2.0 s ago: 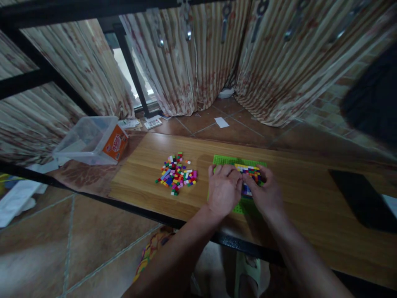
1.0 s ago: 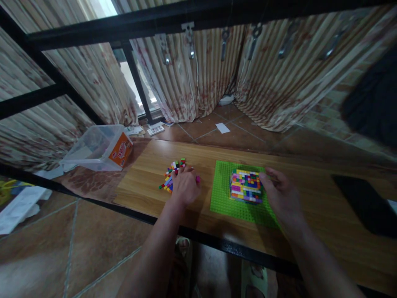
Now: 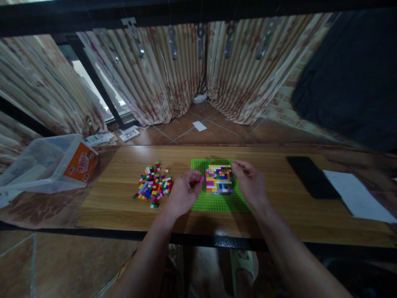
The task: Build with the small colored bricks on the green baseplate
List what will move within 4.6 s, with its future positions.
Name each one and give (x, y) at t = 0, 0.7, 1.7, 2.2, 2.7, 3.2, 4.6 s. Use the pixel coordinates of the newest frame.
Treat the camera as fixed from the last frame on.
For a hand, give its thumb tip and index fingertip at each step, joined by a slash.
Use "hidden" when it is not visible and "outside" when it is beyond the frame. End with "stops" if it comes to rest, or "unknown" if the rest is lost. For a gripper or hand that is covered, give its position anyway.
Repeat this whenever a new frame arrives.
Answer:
magenta brick: (202, 179) (211, 181) (213, 177) (210, 176) (210, 177) hidden (212, 178)
left hand: (201, 184)/(204, 180) (206, 182)/(211, 183) (209, 180)/(210, 179) (208, 180)/(209, 174) (208, 180)/(209, 172) (209, 181)/(210, 174) (141, 184)/(142, 183)
right hand: (232, 164)/(230, 164) (232, 164)/(229, 164) (218, 175)/(225, 161) (218, 177)/(226, 160) (217, 176)/(223, 161) (217, 177)/(221, 164) (215, 177)/(223, 166)

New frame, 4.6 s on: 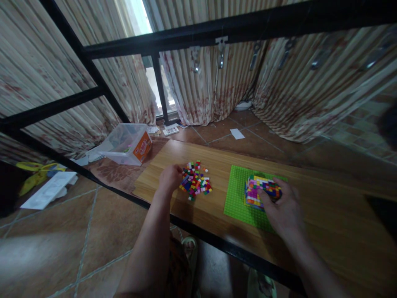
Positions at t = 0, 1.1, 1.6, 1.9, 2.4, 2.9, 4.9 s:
left hand: (183, 174)/(183, 174) (247, 187)/(251, 189) (248, 188)/(252, 185) stops
right hand: (261, 189)/(270, 180) (287, 181)/(286, 177) (281, 182)/(280, 177) (263, 183)/(275, 175) (255, 182)/(269, 176) (254, 183)/(269, 177) (271, 183)/(272, 179)

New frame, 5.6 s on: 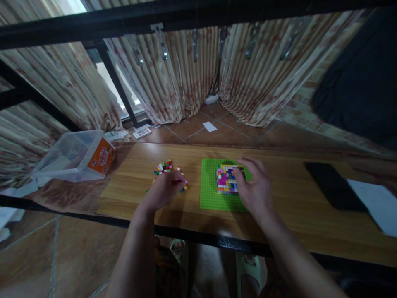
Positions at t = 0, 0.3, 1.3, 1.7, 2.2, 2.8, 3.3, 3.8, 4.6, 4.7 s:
small pink brick: (186, 182) (208, 190) (218, 179) (218, 178) (219, 177) (219, 178) (216, 176) stops
left hand: (187, 184)/(186, 189) (212, 192)/(207, 195) (218, 184)/(221, 181) (218, 185)/(223, 183) (219, 185)/(222, 182) (220, 185)/(223, 173) (215, 183)/(218, 173) (216, 186)/(221, 180) stops
right hand: (235, 169)/(233, 163) (212, 191)/(204, 190) (223, 176)/(221, 177) (223, 176)/(222, 178) (224, 179)/(220, 181) (223, 184)/(215, 180) (233, 177)/(228, 177) (227, 177)/(224, 178) stops

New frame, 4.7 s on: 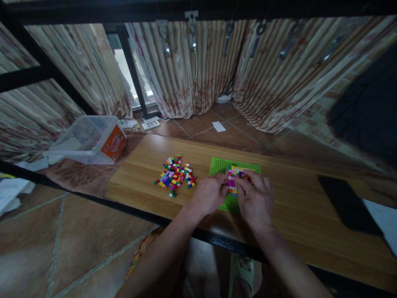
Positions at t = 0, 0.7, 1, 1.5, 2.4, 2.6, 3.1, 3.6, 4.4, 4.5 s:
tiny colored brick: hidden hidden hidden (215, 180) (222, 176) (221, 179) (223, 180) (226, 182) hidden hidden
left hand: (226, 188)/(231, 184) (177, 185)/(177, 185) (179, 185)/(181, 185) (217, 176)/(215, 173) (226, 178)/(223, 176) (223, 181)/(224, 178) (223, 183)/(226, 179) (224, 187)/(230, 181) (225, 190)/(230, 182) (225, 191)/(230, 182)
right hand: (237, 182)/(234, 181) (247, 180)/(242, 175) (247, 180)/(240, 176) (238, 183)/(234, 178) (258, 175)/(253, 175) (249, 177)/(245, 177) (241, 178)/(238, 178) (231, 178)/(228, 178) stops

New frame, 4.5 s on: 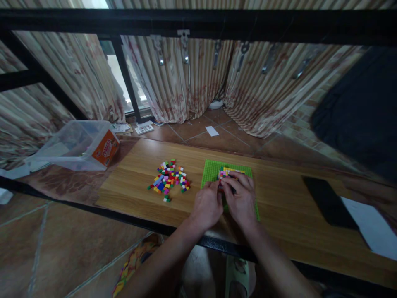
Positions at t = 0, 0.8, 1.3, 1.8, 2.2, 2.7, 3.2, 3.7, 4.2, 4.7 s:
small green brick: hidden hidden hidden hidden (192, 178) (219, 179) (217, 183) (218, 187) (218, 189) hidden
left hand: (218, 194)/(223, 184) (221, 198)/(222, 183) (194, 188)/(200, 190) (179, 186)/(183, 188) (193, 179)/(197, 178) (223, 185)/(220, 175) (217, 189)/(220, 179) (222, 195)/(225, 182) stops
right hand: (224, 182)/(220, 180) (222, 177)/(228, 170) (230, 176)/(231, 172) (239, 173)/(236, 171) (240, 173)/(235, 170) (221, 184)/(216, 181) (237, 177)/(233, 176) (231, 178)/(227, 179) (231, 178)/(228, 181) (231, 183)/(227, 182)

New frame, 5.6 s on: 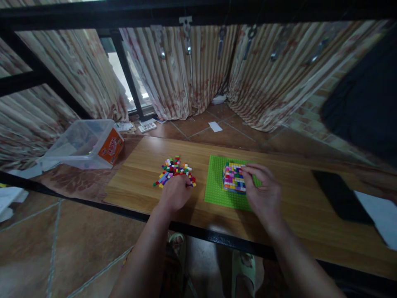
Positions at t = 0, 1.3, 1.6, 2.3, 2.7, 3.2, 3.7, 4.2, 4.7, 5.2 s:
small dark brick: hidden (223, 184) (224, 183) (224, 174) (225, 173) (225, 173) (227, 170) hidden hidden hidden
left hand: (190, 187)/(192, 190) (223, 190)/(225, 179) (224, 189)/(227, 179) (228, 179)/(226, 169) (229, 177)/(230, 171) (230, 178)/(231, 173) (230, 174)/(229, 170) (234, 173)/(229, 171) (222, 170)/(218, 174) (175, 192)/(169, 197)
right hand: (246, 173)/(239, 171) (236, 179)/(231, 177) (233, 178)/(228, 176) (233, 176)/(228, 173) (232, 174)/(228, 176) (235, 172)/(231, 173) (248, 168)/(243, 169) (248, 170)/(245, 171) (233, 178)/(232, 176) (226, 181)/(224, 177)

